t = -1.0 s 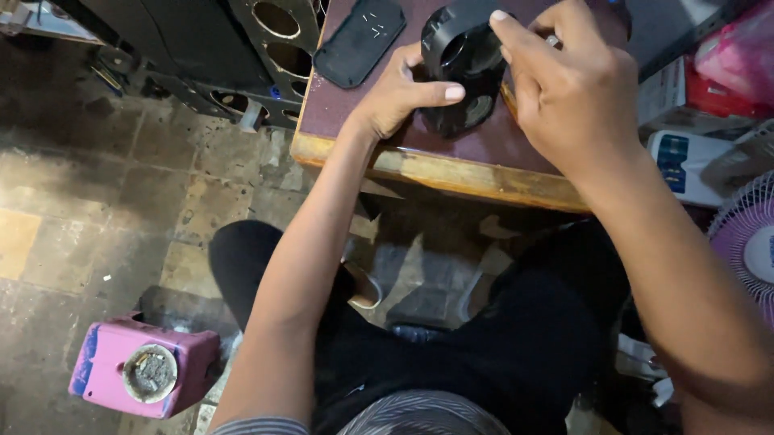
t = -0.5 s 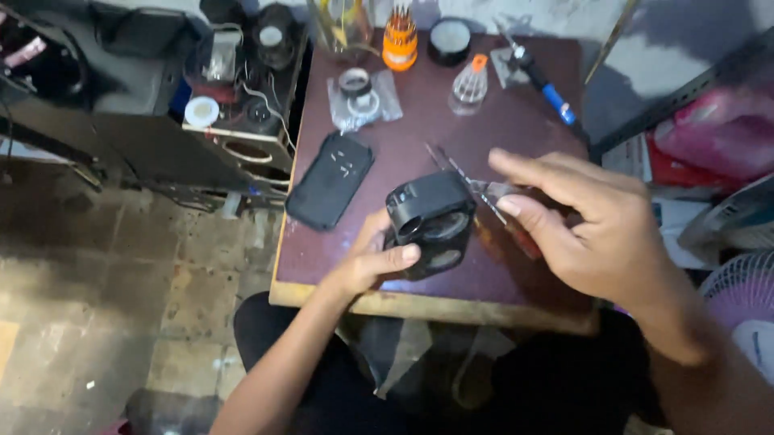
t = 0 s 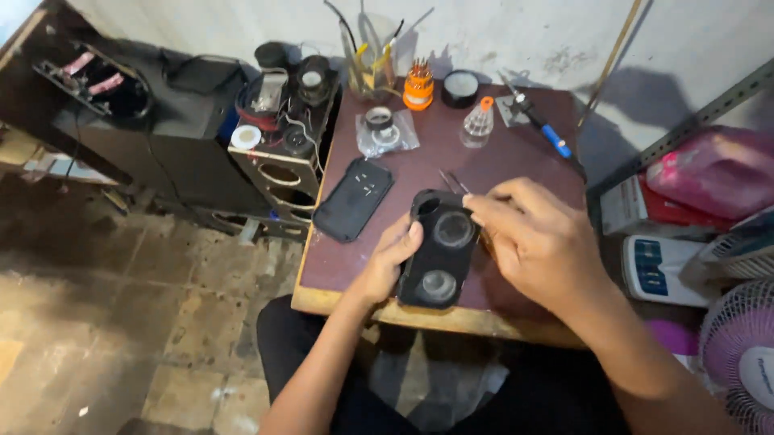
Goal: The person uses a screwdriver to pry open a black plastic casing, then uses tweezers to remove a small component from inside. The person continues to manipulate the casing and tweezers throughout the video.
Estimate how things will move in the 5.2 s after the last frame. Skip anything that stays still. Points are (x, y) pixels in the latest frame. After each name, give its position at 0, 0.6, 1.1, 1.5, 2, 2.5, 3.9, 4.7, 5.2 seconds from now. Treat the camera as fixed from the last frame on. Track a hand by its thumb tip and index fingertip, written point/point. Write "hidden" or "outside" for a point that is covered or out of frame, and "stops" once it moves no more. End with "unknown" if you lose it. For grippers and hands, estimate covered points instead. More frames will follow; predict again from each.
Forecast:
black plastic speaker casing: (437, 250) (438, 242) (438, 243) (437, 242) (419, 235) (417, 235) (406, 205) (399, 201) (400, 200)
metal tweezers: (503, 214) (505, 196) (508, 198) (495, 207) (480, 257) (474, 263) (436, 265) (430, 261) (437, 255)
left hand: (420, 221)/(446, 206) (421, 212)/(443, 200) (420, 214)/(443, 201) (416, 213)/(439, 199) (386, 203)/(421, 196) (383, 205)/(413, 192) (378, 206)/(389, 190) (394, 209)/(386, 178) (385, 208)/(383, 169)
right hand: (496, 203)/(471, 201) (491, 198)/(472, 205) (494, 202)/(476, 207) (498, 207)/(486, 202) (468, 251)/(468, 240) (461, 254)/(459, 246) (432, 272)/(425, 267) (431, 266)/(430, 263) (441, 263)/(441, 262)

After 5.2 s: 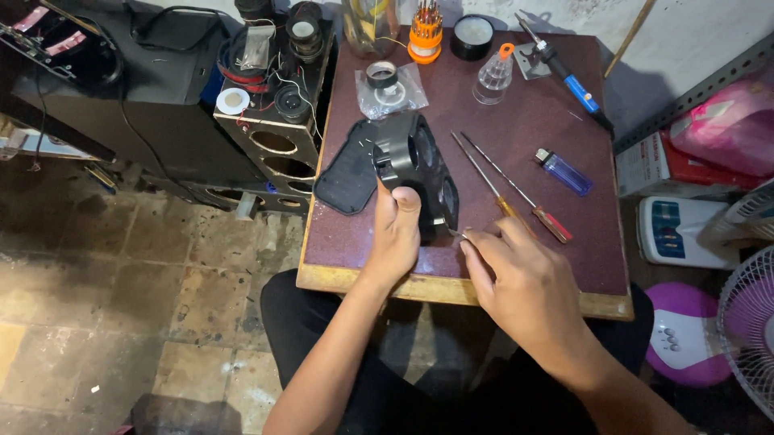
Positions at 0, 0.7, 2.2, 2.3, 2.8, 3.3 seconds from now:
metal tweezers: (461, 236) (468, 227) (476, 225) (472, 224) (475, 209) (454, 207)
left hand: (401, 183)/(397, 137) (401, 196)/(391, 157) (464, 220)/(439, 182) (462, 220)/(436, 183) (456, 215)/(432, 183) (452, 215)/(437, 193)
right hand: (466, 245)/(466, 243) (470, 232)/(475, 234) (474, 234)/(474, 229) (470, 235)/(473, 228) (480, 212)/(473, 210) (460, 208)/(460, 214)

